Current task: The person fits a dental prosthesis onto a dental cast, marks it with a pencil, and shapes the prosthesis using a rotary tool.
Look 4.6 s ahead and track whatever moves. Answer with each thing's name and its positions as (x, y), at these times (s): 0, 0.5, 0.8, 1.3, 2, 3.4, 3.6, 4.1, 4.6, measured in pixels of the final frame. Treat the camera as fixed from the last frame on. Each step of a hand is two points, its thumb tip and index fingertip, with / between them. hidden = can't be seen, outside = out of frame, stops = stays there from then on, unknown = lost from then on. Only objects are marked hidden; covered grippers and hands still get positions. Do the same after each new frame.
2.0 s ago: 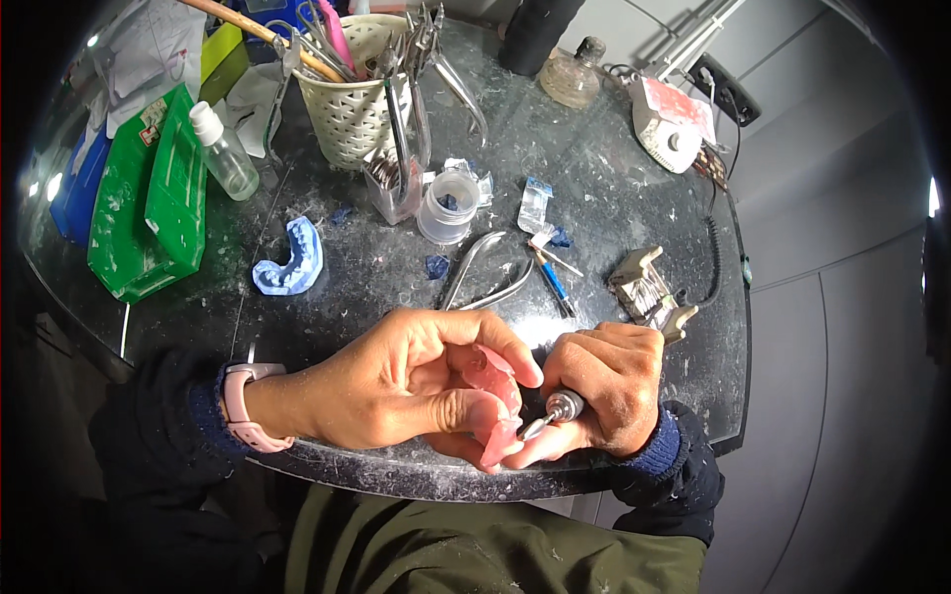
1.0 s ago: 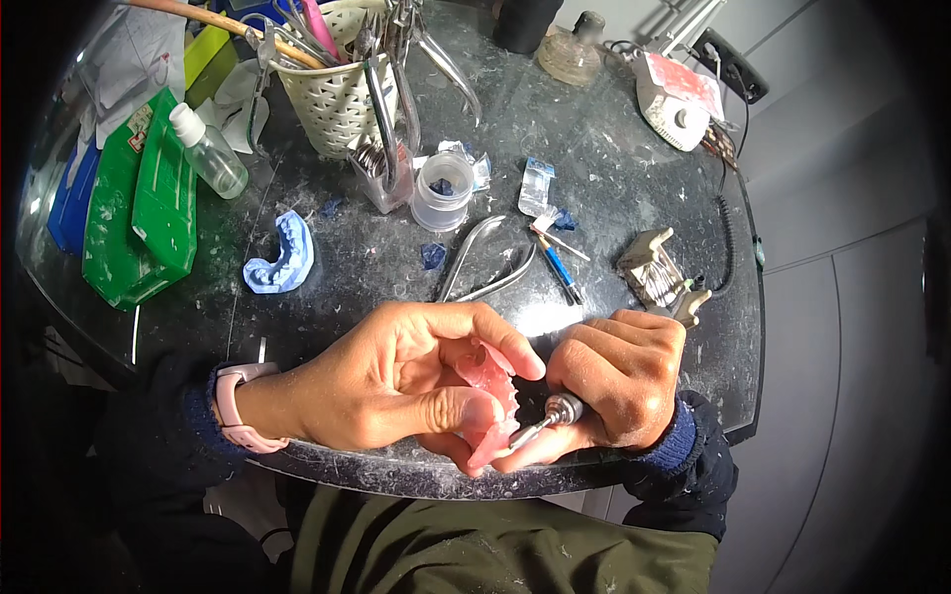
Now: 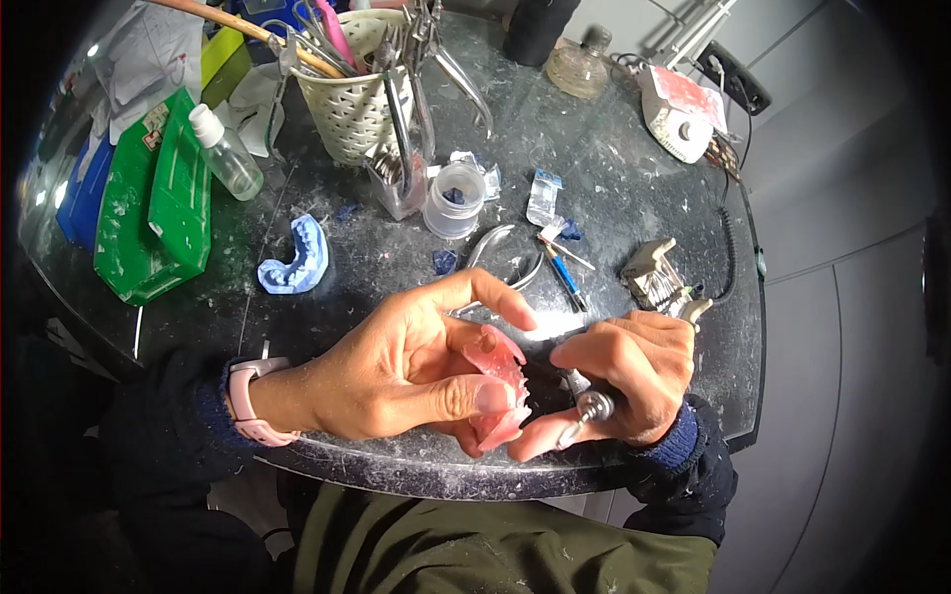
pink dental prosthesis: (501, 385) (513, 365) (538, 355) (532, 435) (529, 441) (537, 427) (535, 412) stops
rotary tool handpiece: (593, 402) (596, 416) (601, 420) (584, 419) (577, 423) (600, 408) (597, 399) (584, 398) (586, 397)
left hand: (507, 395)/(527, 328) (515, 327)/(509, 295) (502, 379)/(522, 337) (513, 433)/(542, 406) (525, 438)/(538, 412) (517, 440)/(557, 410) (518, 427)/(565, 383) (526, 420)/(562, 381) (526, 421)/(561, 381)
right hand: (509, 442)/(573, 370) (546, 368)/(537, 345) (540, 381)/(560, 345) (530, 485)/(576, 402) (525, 476)/(575, 398) (549, 487)/(586, 391) (539, 476)/(579, 388) (522, 452)/(568, 381) (520, 455)/(581, 381)

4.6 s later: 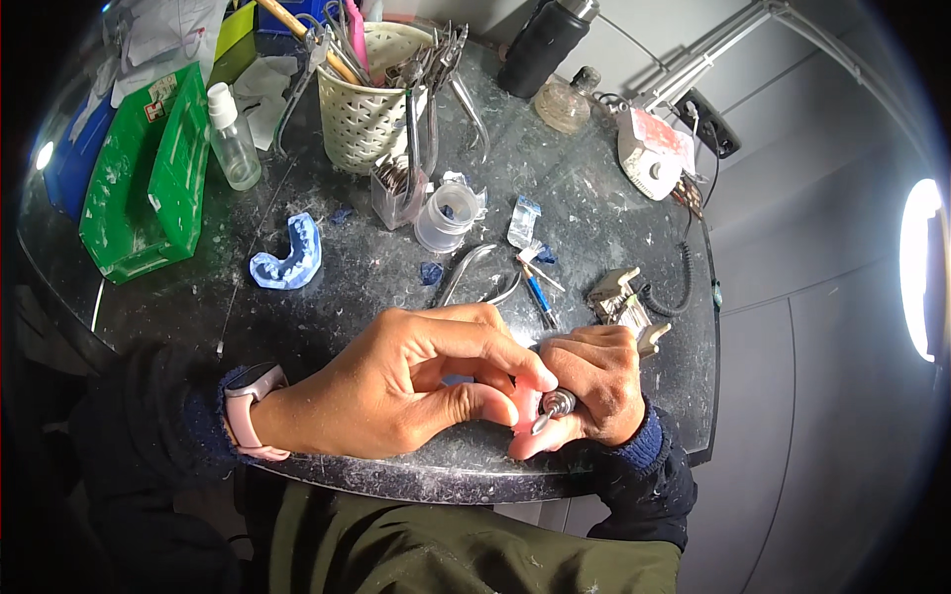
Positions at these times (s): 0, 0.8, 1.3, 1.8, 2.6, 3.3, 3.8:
pink dental prosthesis: (526, 404) (524, 408) (523, 409) (523, 381) (515, 385) (511, 377) (551, 379)
rotary tool handpiece: (560, 401) (556, 411) (559, 414) (604, 402) (618, 390) (617, 381) (636, 364)
left hand: (517, 412)/(547, 379) (513, 415)/(543, 382) (505, 413)/(543, 386) (505, 389)/(530, 360) (501, 401)/(508, 369) (501, 385)/(508, 359) (499, 395)/(501, 369)
right hand: (500, 454)/(556, 386) (495, 444)/(569, 389) (501, 456)/(562, 390) (515, 426)/(544, 358) (542, 407)/(539, 380) (536, 394)/(540, 374) (577, 363)/(579, 352)

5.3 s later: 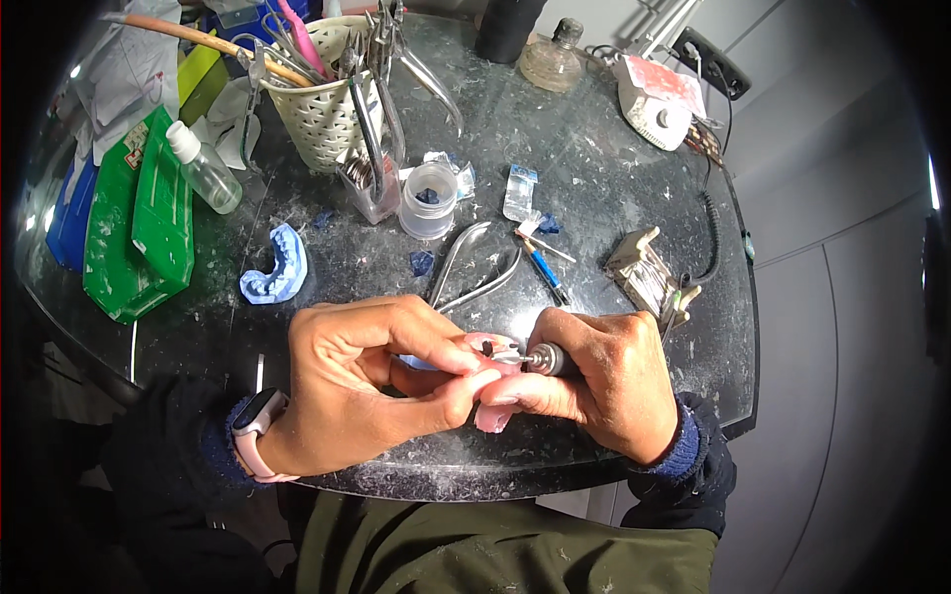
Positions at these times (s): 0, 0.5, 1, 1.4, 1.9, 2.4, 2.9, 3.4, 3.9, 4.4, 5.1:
pink dental prosthesis: (495, 377) (490, 376) (489, 376) (493, 377) (497, 379) (498, 378) (498, 392) (493, 383) (491, 387) (494, 387) (493, 346)
rotary tool handpiece: (550, 358) (544, 356) (539, 358) (540, 359) (548, 357) (595, 357) (582, 412) (542, 367) (538, 370) (541, 370) (610, 344)
left hand: (472, 385)/(471, 363) (472, 378)/(470, 359) (471, 376)/(467, 357) (469, 377)/(466, 358) (471, 385)/(467, 366) (470, 386)/(468, 369) (483, 392)/(478, 368) (481, 390)/(462, 382) (479, 393)/(452, 385) (480, 397)/(444, 392) (467, 362)/(454, 321)
right hand: (490, 396)/(551, 357) (487, 395)/(547, 354) (484, 396)/(546, 354) (485, 400)/(552, 356) (489, 399)/(559, 357) (506, 385)/(543, 323) (524, 385)/(524, 350) (480, 412)/(553, 366) (479, 417)/(539, 367) (478, 426)/(541, 362) (539, 361)/(532, 327)

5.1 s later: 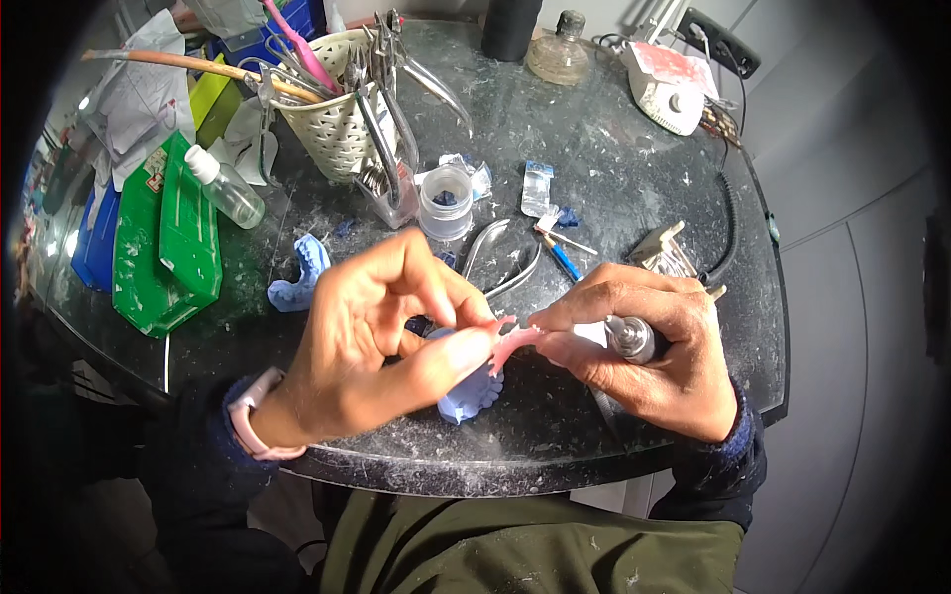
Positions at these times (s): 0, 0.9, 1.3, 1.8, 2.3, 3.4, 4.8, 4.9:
pink dental prosthesis: (514, 343) (531, 329) (535, 340) (538, 354) (548, 386) (521, 316) (513, 453) (497, 410)
rotary tool handpiece: (632, 337) (561, 379) (557, 388) (556, 394) (561, 408) (589, 442) (657, 343) (678, 276)
left hand: (488, 360)/(475, 320) (476, 361)/(487, 349) (484, 374)/(496, 355) (487, 389)/(493, 369) (480, 416)/(494, 380) (481, 370)/(485, 339) (497, 416)/(521, 387) (511, 430)/(500, 382)
right hand: (561, 357)/(552, 323) (508, 389)/(579, 349) (506, 389)/(573, 353) (506, 405)/(553, 330) (516, 393)/(582, 361) (535, 387)/(536, 354) (597, 369)/(594, 342) (642, 312)/(633, 280)

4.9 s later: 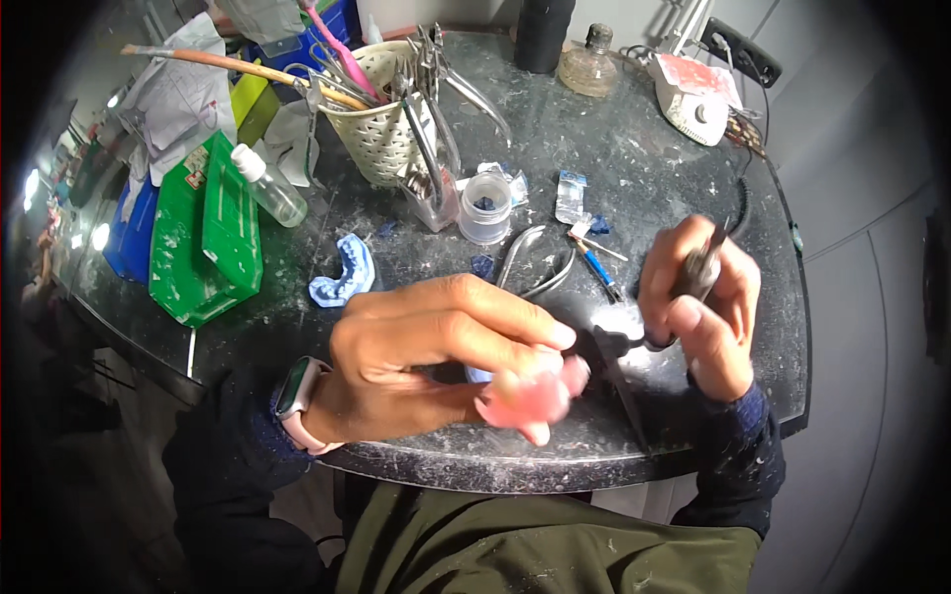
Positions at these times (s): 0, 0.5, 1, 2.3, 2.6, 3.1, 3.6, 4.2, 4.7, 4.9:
pink dental prosthesis: (530, 395) (498, 423) (499, 397) (500, 401) (500, 405) (502, 408) (508, 407) (515, 377) (510, 399) (514, 392)
rotary tool handpiece: (697, 275) (598, 403) (571, 385) (575, 383) (572, 386) (567, 391) (579, 385) stops
left hand: (543, 413)/(534, 368) (507, 418)/(505, 383) (502, 389)/(490, 377) (508, 375)/(515, 366) (508, 377)/(513, 372) (508, 386)/(516, 374) (511, 387)/(517, 376) (504, 362)/(508, 355) (500, 366)/(507, 364) (502, 369)/(511, 364)
right hand: (664, 307)/(657, 279) (532, 461)/(624, 378) (520, 438)/(612, 373) (524, 421)/(622, 369) (524, 427)/(613, 373) (522, 431)/(593, 373) (526, 433)/(613, 375) (529, 396)/(632, 365) (534, 411)/(636, 367) (534, 409)/(631, 370)

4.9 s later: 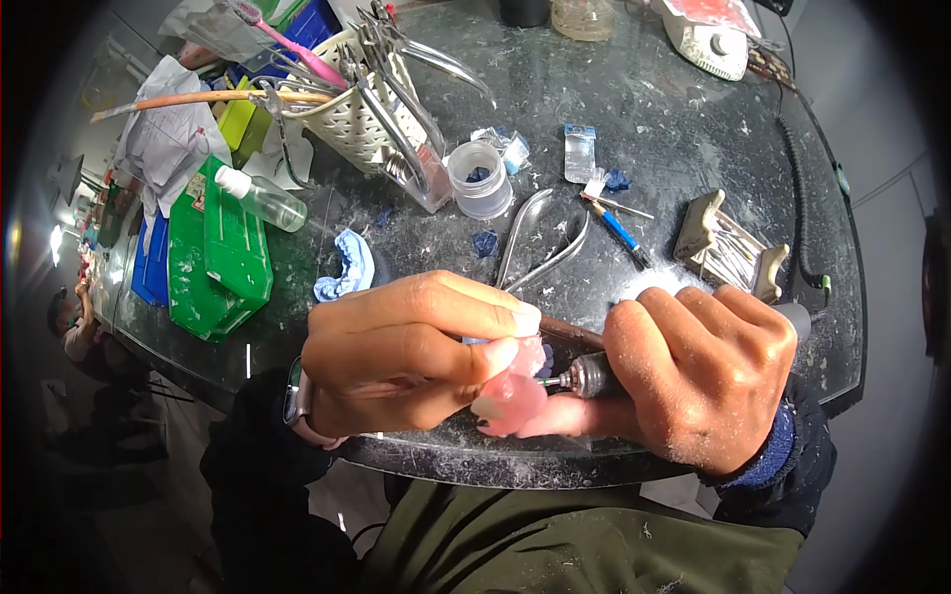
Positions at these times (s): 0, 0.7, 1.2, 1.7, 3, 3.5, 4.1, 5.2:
pink dental prosthesis: (511, 392) (497, 432) (497, 432) (502, 434) (503, 440) (565, 439) (617, 464) (607, 458)
rotary tool handpiece: (590, 376) (599, 389) (597, 389) (592, 393) (589, 394) (651, 376) (645, 421) (638, 414)
left hand: (500, 364)/(501, 362) (517, 394)/(502, 388) (513, 390)/(500, 387) (509, 398)/(506, 390) (508, 403)/(499, 392) (501, 447)/(497, 421) (526, 463)/(529, 457) (511, 457)/(515, 451)
right hand: (546, 405)/(655, 358) (524, 450)/(663, 374) (528, 452)/(666, 372) (533, 452)/(654, 372) (536, 452)/(650, 365) (589, 412)/(671, 349) (598, 435)/(624, 381) (569, 468)/(629, 376)

